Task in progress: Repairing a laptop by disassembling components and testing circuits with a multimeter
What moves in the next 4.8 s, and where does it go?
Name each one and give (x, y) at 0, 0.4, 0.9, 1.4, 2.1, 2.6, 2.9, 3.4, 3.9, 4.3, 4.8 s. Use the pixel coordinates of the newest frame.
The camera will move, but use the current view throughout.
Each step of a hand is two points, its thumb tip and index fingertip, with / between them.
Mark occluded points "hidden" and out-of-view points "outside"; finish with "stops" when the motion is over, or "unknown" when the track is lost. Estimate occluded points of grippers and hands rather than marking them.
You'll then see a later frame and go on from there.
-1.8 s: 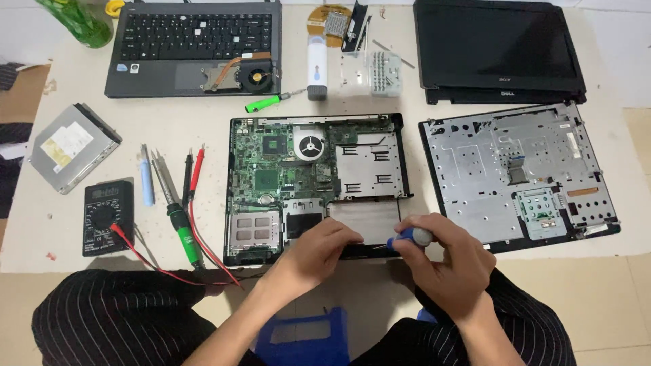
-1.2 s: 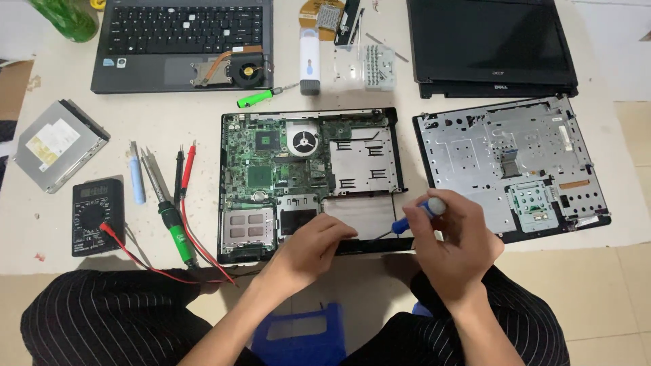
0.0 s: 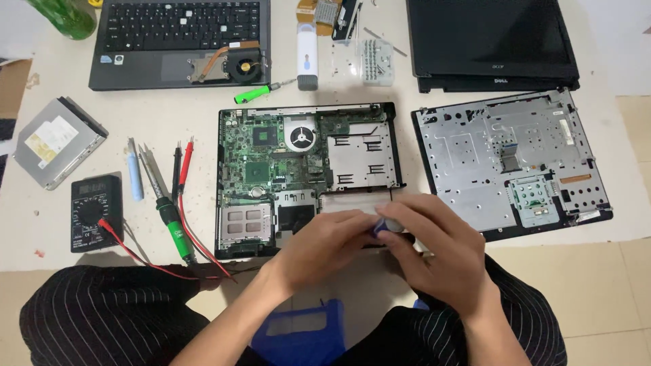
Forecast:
blue-handled screwdriver: (384, 227) (383, 222) (383, 223) (380, 225) (377, 229) (362, 217) (243, 241) (223, 221) (238, 216) (237, 219) (239, 238)
left hand: (364, 235)/(379, 230) (368, 235)/(378, 227) (367, 236)/(379, 228) (367, 235)/(379, 227) (385, 242)/(374, 225) (369, 244)/(378, 211) (253, 246)/(265, 245) (245, 241)/(256, 239) (253, 239)/(258, 241) (253, 241)/(256, 245) (243, 247)/(254, 224)
right hand: (387, 230)/(384, 208) (385, 226)/(381, 205) (387, 227)/(383, 204) (385, 228)/(381, 206) (392, 226)/(380, 209) (359, 224)/(371, 203) (242, 243)/(249, 216) (220, 222)/(219, 205) (232, 214)/(230, 198) (227, 219)/(223, 202) (227, 233)/(206, 231)

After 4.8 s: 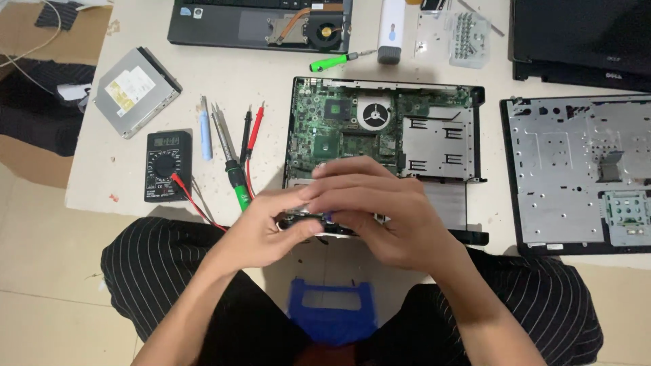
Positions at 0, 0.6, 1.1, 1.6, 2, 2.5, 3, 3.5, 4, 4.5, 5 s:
blue-handled screwdriver: (330, 216) (330, 207) (319, 206) (315, 207) (320, 196) (299, 176) (263, 191) (261, 196) (251, 222) (251, 230) (264, 213)
left hand: (325, 225)/(335, 202) (328, 222)/(336, 203) (330, 213)/(327, 213) (324, 214)/(322, 198) (318, 209)/(322, 198) (297, 216)/(304, 206) (282, 220)/(284, 219) (280, 219)/(288, 217) (274, 229)/(279, 220) (276, 240)/(275, 211) (273, 235)/(281, 199)
right hand: (332, 210)/(311, 205) (336, 198)/(312, 183) (322, 208)/(301, 190) (300, 221)/(294, 195) (308, 207)/(299, 171) (287, 184)/(280, 147) (258, 197)/(238, 170) (257, 206)/(236, 178) (259, 225)/(231, 197) (251, 247)/(227, 218) (265, 217)/(238, 198)

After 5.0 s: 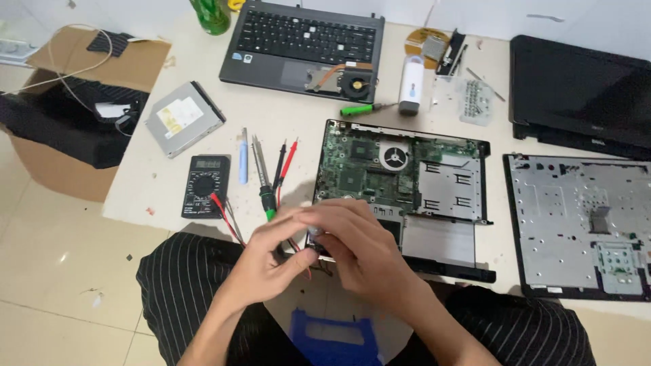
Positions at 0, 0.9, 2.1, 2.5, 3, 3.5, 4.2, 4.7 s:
blue-handled screwdriver: (314, 233) (313, 230) (461, 209) (470, 219) (448, 221) (559, 228) (531, 235) (583, 262)
small black speaker with wire: hidden hidden (337, 250) (339, 248) (335, 247) (362, 225) (397, 201) (369, 217)
left hand: (316, 253)/(323, 222) (317, 239)/(324, 214) (329, 254)/(327, 246) (329, 250)/(324, 248) (312, 245)/(318, 245) (346, 229)/(348, 219) (378, 199)/(380, 196) (356, 228)/(365, 205)
right hand: (320, 236)/(302, 217) (315, 231)/(297, 208) (469, 182)/(478, 162) (478, 194)/(488, 175) (448, 206)/(465, 185) (556, 200)/(568, 181) (502, 220)/(495, 214) (629, 236)/(622, 241)

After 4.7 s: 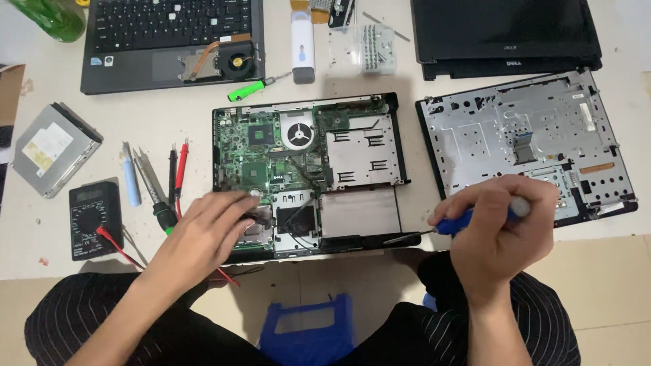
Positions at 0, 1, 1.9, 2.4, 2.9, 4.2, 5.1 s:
blue-handled screwdriver: (460, 223) (407, 225) (398, 201) (383, 196) (366, 196) (372, 188) (367, 185)
open laptop base with green motherboard: (308, 176) (308, 176) (295, 155) stops
small black speaker with wire: (256, 218) (245, 199) stops
left hand: (252, 230)/(258, 203) (352, 257)/(351, 234) (350, 220)/(344, 207) (347, 222)/(343, 208) (346, 224)/(343, 207) (375, 201)/(365, 189) (377, 193)/(369, 188)
right hand: (500, 183)/(494, 190) (410, 196)/(413, 201) (421, 159)/(415, 172) (398, 157)/(393, 171) (361, 168)/(364, 172) (359, 190)/(357, 165) (355, 184)/(358, 155)

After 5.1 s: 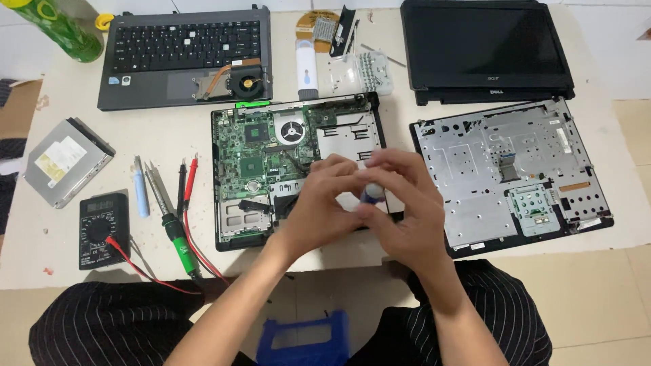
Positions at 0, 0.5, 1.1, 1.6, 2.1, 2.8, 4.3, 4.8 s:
blue-handled screwdriver: (371, 194) (372, 188) (371, 185) (375, 181) (382, 176) (376, 187) (467, 190) (463, 183)
left hand: (379, 203)/(371, 198) (386, 206)/(372, 193) (383, 204)/(385, 168) (389, 195)/(390, 180) (379, 196)/(389, 176) (379, 203)/(374, 194) (372, 228)/(366, 220) (371, 222)/(378, 216)
right hand: (362, 192)/(364, 167) (360, 189)/(368, 160) (377, 182)/(373, 157) (378, 172)/(374, 153) (392, 172)/(375, 150) (356, 192)/(365, 163) (487, 153)/(495, 131) (441, 173)/(439, 160)

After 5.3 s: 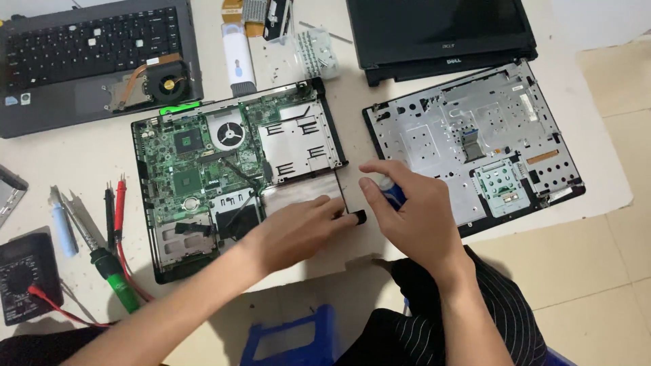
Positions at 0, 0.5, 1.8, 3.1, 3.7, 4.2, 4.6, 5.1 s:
blue-handled screwdriver: (391, 191) (390, 190) (330, 225) (297, 229) (284, 222) (293, 226) stops
left hand: (328, 230)/(350, 222) (324, 230)/(342, 224) (293, 244)/(284, 239) (313, 236)/(308, 212) (311, 231)/(300, 214) (319, 246)/(307, 214) (307, 228)/(300, 205) (317, 240)/(298, 214)
right hand: (364, 179)/(358, 171) (361, 181)/(356, 172) (347, 195)/(340, 210) (291, 236)/(274, 209) (278, 227)/(278, 218) (276, 228)/(282, 199) (284, 221)/(280, 206) (287, 222)/(294, 172)

